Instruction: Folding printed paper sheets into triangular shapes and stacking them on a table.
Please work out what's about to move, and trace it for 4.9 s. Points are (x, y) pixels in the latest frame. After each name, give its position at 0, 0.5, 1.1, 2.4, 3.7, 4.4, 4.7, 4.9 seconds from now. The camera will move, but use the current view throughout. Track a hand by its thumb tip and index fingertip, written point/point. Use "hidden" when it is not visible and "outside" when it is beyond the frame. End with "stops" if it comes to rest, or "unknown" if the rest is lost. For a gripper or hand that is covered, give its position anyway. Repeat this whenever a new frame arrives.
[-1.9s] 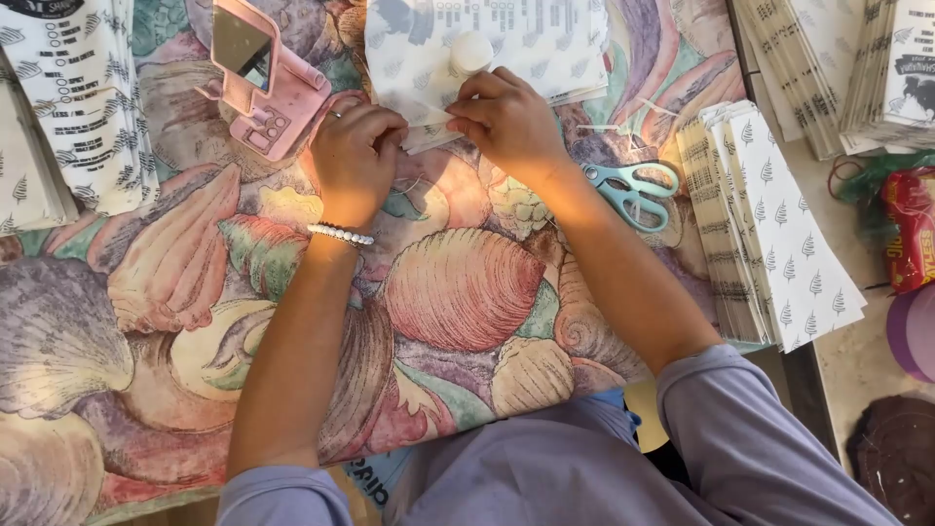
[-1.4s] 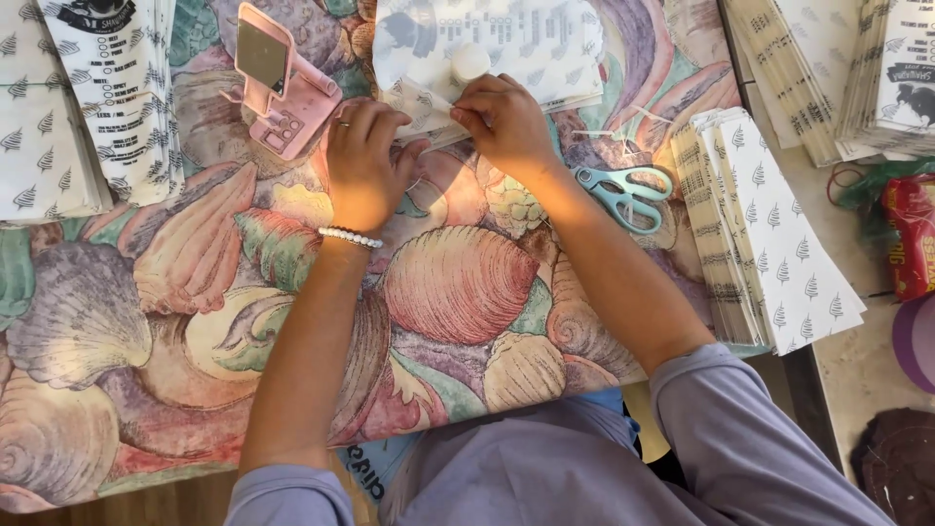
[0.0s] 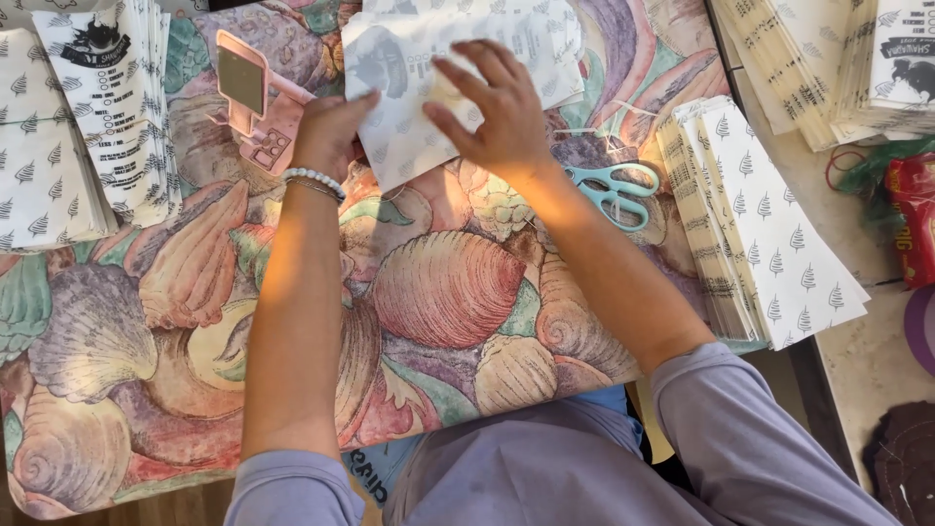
printed white paper sheets: (438, 91) (338, 159) (374, 257) (473, 316) (458, 292) (465, 257) (449, 279) (450, 283)
small white jar: (442, 68) (442, 66) (431, 90) hidden hidden hidden hidden hidden
left hand: (380, 90)/(374, 103) (272, 222)/(259, 211) (292, 323)/(296, 292) (394, 358)/(394, 331) (343, 332)/(348, 316) (345, 331)/(351, 315) (335, 334)/(329, 312) (352, 329)/(356, 299)
right hand: (424, 105)/(430, 62) (449, 71)/(443, 36) (461, 216)/(471, 140) (580, 292)/(592, 266) (545, 282)/(575, 241) (541, 282)/(566, 244) (541, 279)/(562, 245) (549, 277)/(569, 243)

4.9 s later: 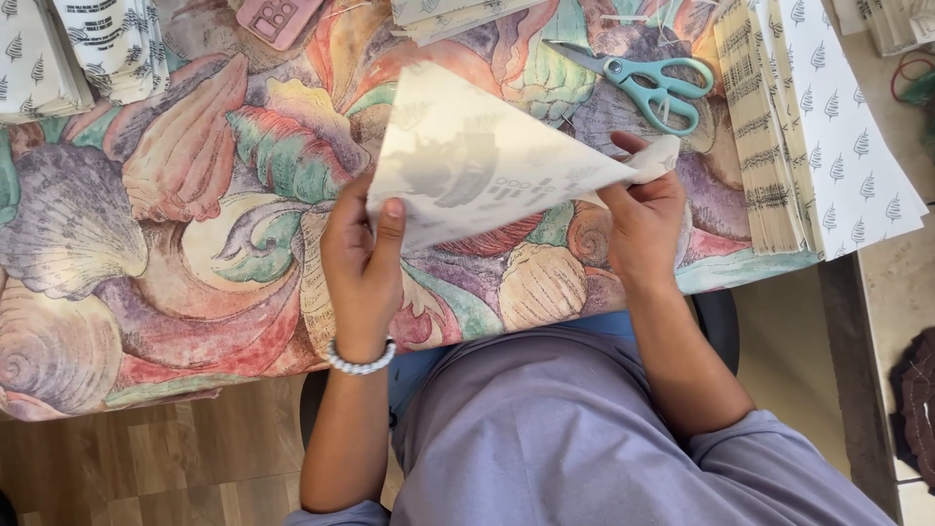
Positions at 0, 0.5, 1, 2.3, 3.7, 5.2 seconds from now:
printed white paper sheets: (489, 168) (517, 153) (517, 162) (526, 152) (476, 172) (514, 244)
left hand: (387, 200)/(389, 170) (393, 192)/(404, 193) (381, 207)/(392, 192) (384, 210)/(399, 193) (383, 210)/(398, 194) (409, 195)/(417, 190)
right hand: (590, 177)/(617, 137) (614, 178)/(636, 144) (599, 178)/(625, 156) (603, 165)/(639, 117) (526, 113)/(523, 109) (491, 173)/(479, 174)

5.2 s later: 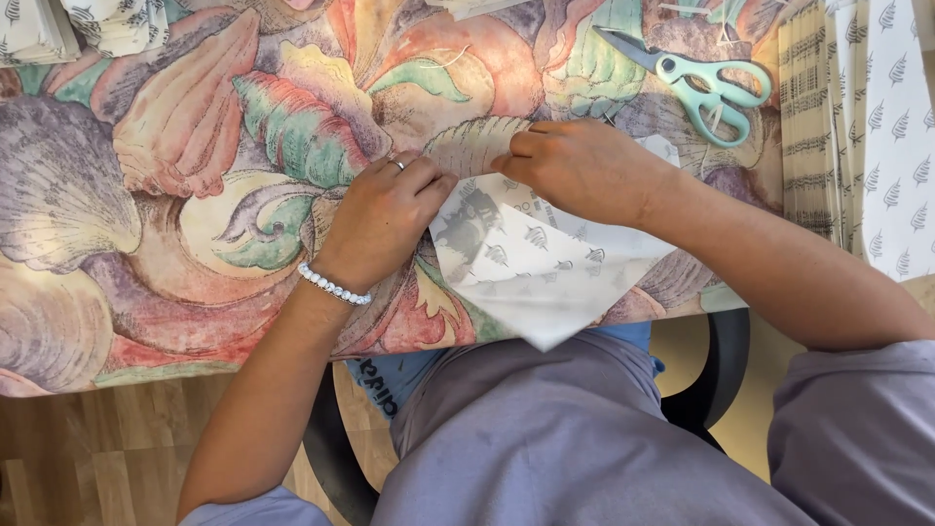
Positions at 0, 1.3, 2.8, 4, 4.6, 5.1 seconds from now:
printed white paper sheets: (548, 251) (542, 255) (559, 247) (566, 244) (563, 250) (565, 253)
left hand: (440, 188)/(448, 183) (439, 199)/(450, 193) (472, 231)/(480, 179) (490, 219)/(506, 167) (495, 223)/(514, 165) (493, 225)/(521, 175)
right hand: (530, 172)/(517, 171) (520, 193)/(494, 181) (682, 135)/(612, 142) (667, 146)/(615, 143) (660, 159)/(590, 160) (647, 164)/(575, 164)

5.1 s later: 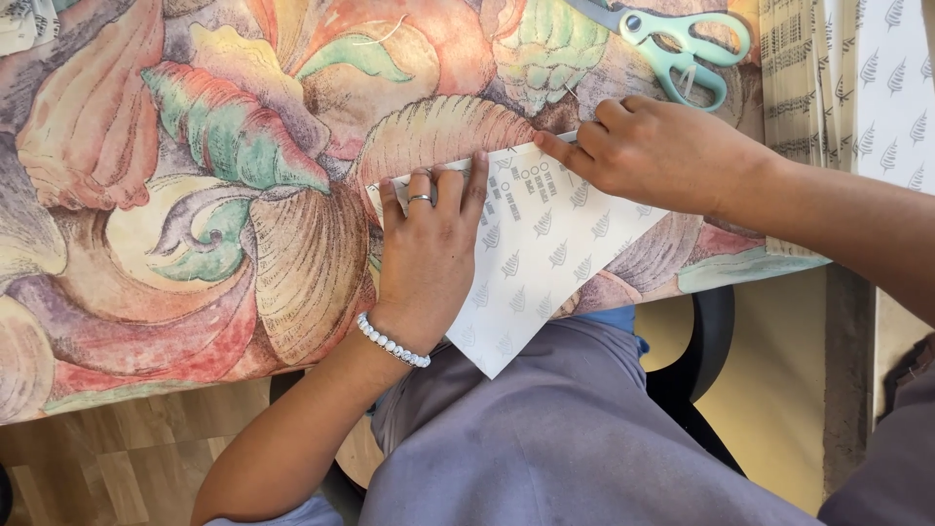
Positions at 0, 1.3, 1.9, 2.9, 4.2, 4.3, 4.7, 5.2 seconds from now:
printed white paper sheets: (533, 238) (533, 244) (532, 228) (517, 244) (535, 243) (539, 239) (557, 238) (547, 189)
left hand: (454, 213)/(480, 156) (456, 212)/(486, 155) (457, 209)/(473, 156) (447, 220)/(466, 163) (528, 194)/(520, 135) (527, 195)/(514, 131) (532, 198)/(519, 181) (463, 214)/(459, 233)
right hand: (619, 134)/(539, 139) (617, 142)/(531, 147) (710, 129)/(674, 121) (528, 181)/(509, 166) (636, 143)/(622, 130) (640, 166)/(631, 164) (630, 230)/(661, 223) (612, 258)/(648, 248)

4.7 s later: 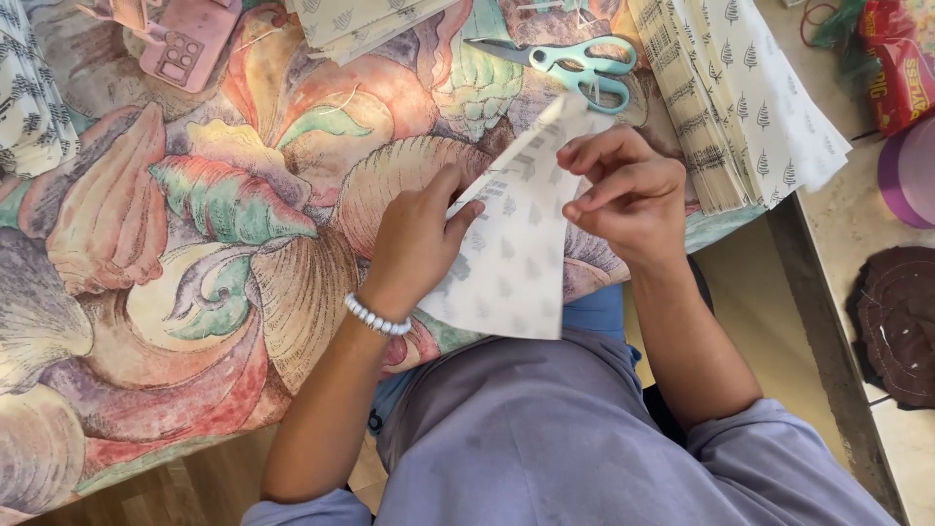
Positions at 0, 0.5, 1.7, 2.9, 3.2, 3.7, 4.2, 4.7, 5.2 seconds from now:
printed white paper sheets: (504, 234) (474, 187) (462, 190) (473, 187) (491, 203) (495, 219) (488, 216) stops
left hand: (477, 207)/(464, 196) (413, 221)/(415, 238) (403, 243)/(394, 217) (348, 220)/(352, 211) (387, 272)/(396, 264) (404, 292)/(407, 288) (411, 289)/(406, 283) (401, 291)/(416, 281) (397, 297)/(419, 281)
right hand: (558, 213)/(580, 202) (538, 231)/(563, 216) (501, 194)/(499, 127) (450, 298)/(454, 293) (449, 307)/(435, 291) (458, 304)/(450, 299) (447, 275)/(442, 274) (493, 254)/(491, 254) (530, 241)/(528, 240)

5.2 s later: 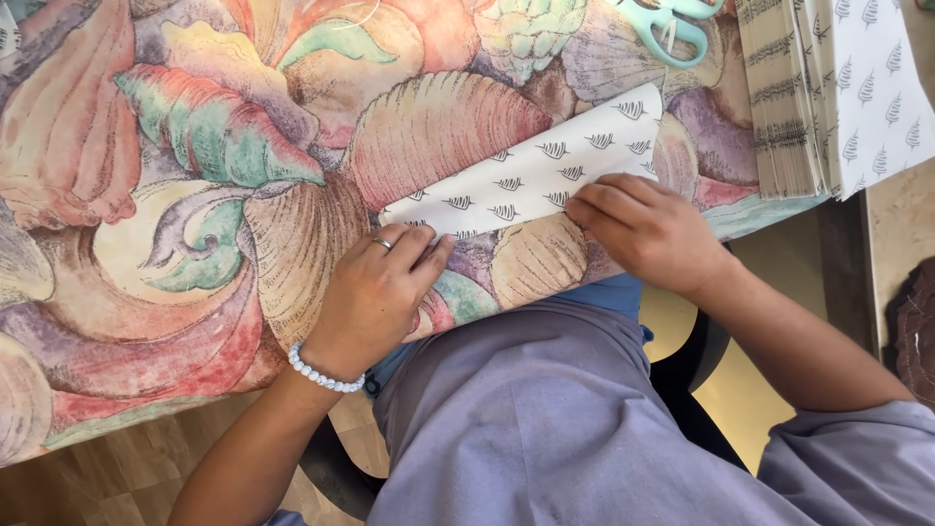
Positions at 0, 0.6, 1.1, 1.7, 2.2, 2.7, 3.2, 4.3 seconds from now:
right hand: (581, 211)/(576, 209) (564, 217)/(557, 218) (585, 225)/(579, 212) (598, 204)/(595, 205) (505, 229)/(504, 231) (535, 217)/(532, 220) (568, 212)/(568, 215) (556, 131)/(562, 103)

